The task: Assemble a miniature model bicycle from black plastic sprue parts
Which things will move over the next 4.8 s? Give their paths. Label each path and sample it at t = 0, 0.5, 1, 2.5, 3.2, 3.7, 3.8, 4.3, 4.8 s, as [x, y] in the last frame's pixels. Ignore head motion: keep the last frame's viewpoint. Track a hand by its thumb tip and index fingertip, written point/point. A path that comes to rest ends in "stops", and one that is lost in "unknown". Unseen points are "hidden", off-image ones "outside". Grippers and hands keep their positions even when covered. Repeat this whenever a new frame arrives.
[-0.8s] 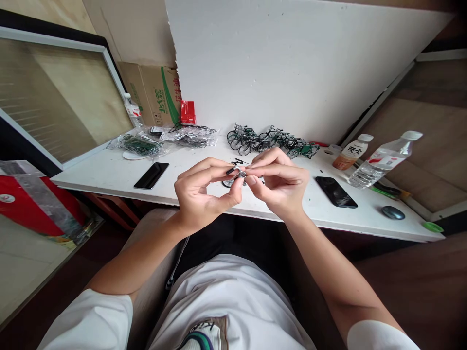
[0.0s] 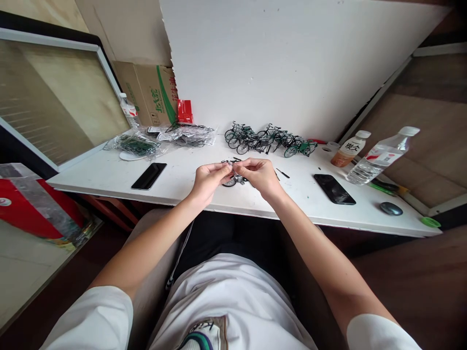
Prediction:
small black and silver model bicycle subassembly: [232, 169] [229, 173] [226, 174] [229, 176] [223, 170] [223, 169] [222, 169] [227, 173] [232, 176]
mini black screwdriver: [282, 173] [281, 173] [280, 172] [272, 156] [279, 172] stops
left hand: [234, 166]/[231, 166] [228, 168]/[227, 170] [227, 170]/[225, 171] [229, 172]/[228, 173] [221, 167]/[221, 168] [221, 168]/[219, 168] [221, 168]/[220, 168] [225, 170]/[223, 171] [227, 174]/[227, 174]
right hand: [232, 167]/[234, 168] [259, 155]/[258, 158] [283, 176]/[286, 175] [267, 155]/[268, 159] [276, 166]/[282, 166] [239, 158]/[241, 160] [238, 159]/[239, 159] [238, 151]/[237, 147] [244, 163]/[240, 166]

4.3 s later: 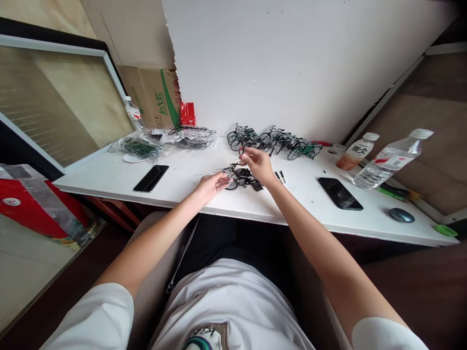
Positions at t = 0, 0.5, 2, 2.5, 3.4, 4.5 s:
left hand: [226, 174]/[224, 174] [228, 177]/[228, 178] [230, 178]/[229, 180] [231, 178]/[229, 180] stops
right hand: [239, 154]/[238, 151] [245, 167]/[241, 169] [239, 175]/[238, 172] [237, 177]/[236, 172] [238, 179]/[235, 177] [238, 179]/[243, 188]

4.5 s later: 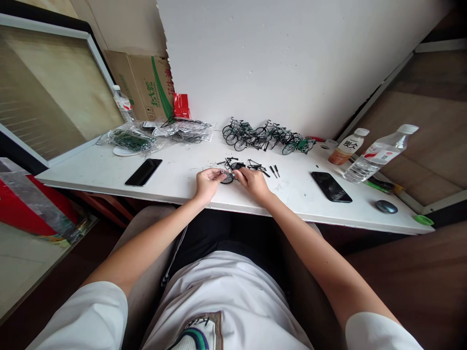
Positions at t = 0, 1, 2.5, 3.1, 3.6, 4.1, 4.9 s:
right hand: [234, 172]/[239, 181] [235, 177]/[236, 176] [233, 173]/[234, 174] [243, 173]/[246, 176] [257, 176]/[259, 176] [271, 189]/[271, 187] [272, 199]/[270, 195]

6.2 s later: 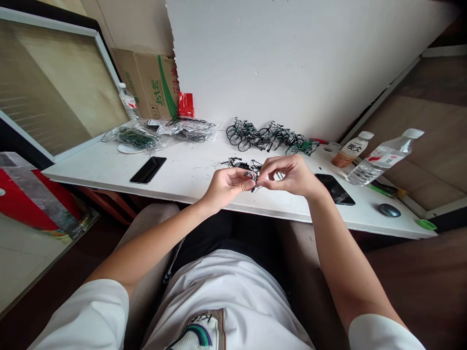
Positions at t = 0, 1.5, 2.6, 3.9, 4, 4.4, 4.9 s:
left hand: [259, 183]/[252, 177] [265, 185]/[255, 181] [259, 182]/[255, 187] [262, 184]/[265, 175] [262, 185]/[264, 176] [260, 185]/[264, 175] [256, 185]/[258, 175]

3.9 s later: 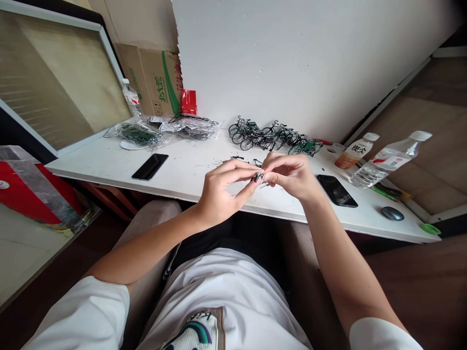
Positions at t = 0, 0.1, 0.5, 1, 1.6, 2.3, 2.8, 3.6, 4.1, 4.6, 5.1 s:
small black and silver model bicycle subassembly: [258, 178] [257, 178] [258, 177] [251, 176] [249, 177] [246, 174] [243, 170] [235, 178] [234, 178] [237, 178] [238, 177]
left hand: [264, 183]/[268, 174] [264, 184]/[267, 174] [263, 183]/[267, 174] [258, 184]/[260, 173] [255, 183]/[258, 174] [251, 180]/[254, 173] [251, 177]/[249, 169] [237, 171]/[236, 173] stops
right hand: [263, 180]/[264, 175] [263, 180]/[263, 175] [262, 183]/[262, 177] [256, 181]/[258, 176] [254, 183]/[255, 177] [254, 179]/[253, 176] [249, 176]/[249, 173] [256, 178]/[258, 179] [268, 182]/[268, 182] [260, 156]/[258, 158] [248, 167]/[245, 168]

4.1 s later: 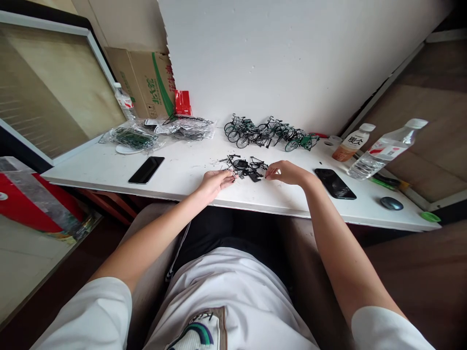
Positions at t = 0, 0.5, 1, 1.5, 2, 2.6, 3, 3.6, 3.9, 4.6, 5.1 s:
small black and silver model bicycle subassembly: [231, 177] [234, 177] [235, 176] [235, 176] [236, 176] [235, 174] [235, 173] [234, 173] [233, 172] [231, 170] [232, 167]
left hand: [234, 171]/[233, 172] [237, 171]/[234, 174] [235, 170]/[232, 173] [235, 170]/[233, 174] [237, 172]/[234, 174] [237, 173]/[232, 173] [234, 167]/[234, 171] [233, 167]/[232, 169] [231, 166]/[231, 168] [229, 164]/[227, 166] [231, 160]/[229, 163]
right hand: [266, 179]/[266, 179] [255, 154]/[254, 156] [244, 165]/[241, 167] [244, 166]/[240, 167] [241, 169]/[239, 169] [240, 168]/[240, 169] [240, 168]/[240, 168] [237, 169]/[235, 169] [236, 169]/[234, 168] [246, 177]/[244, 176] [238, 168]/[238, 172]

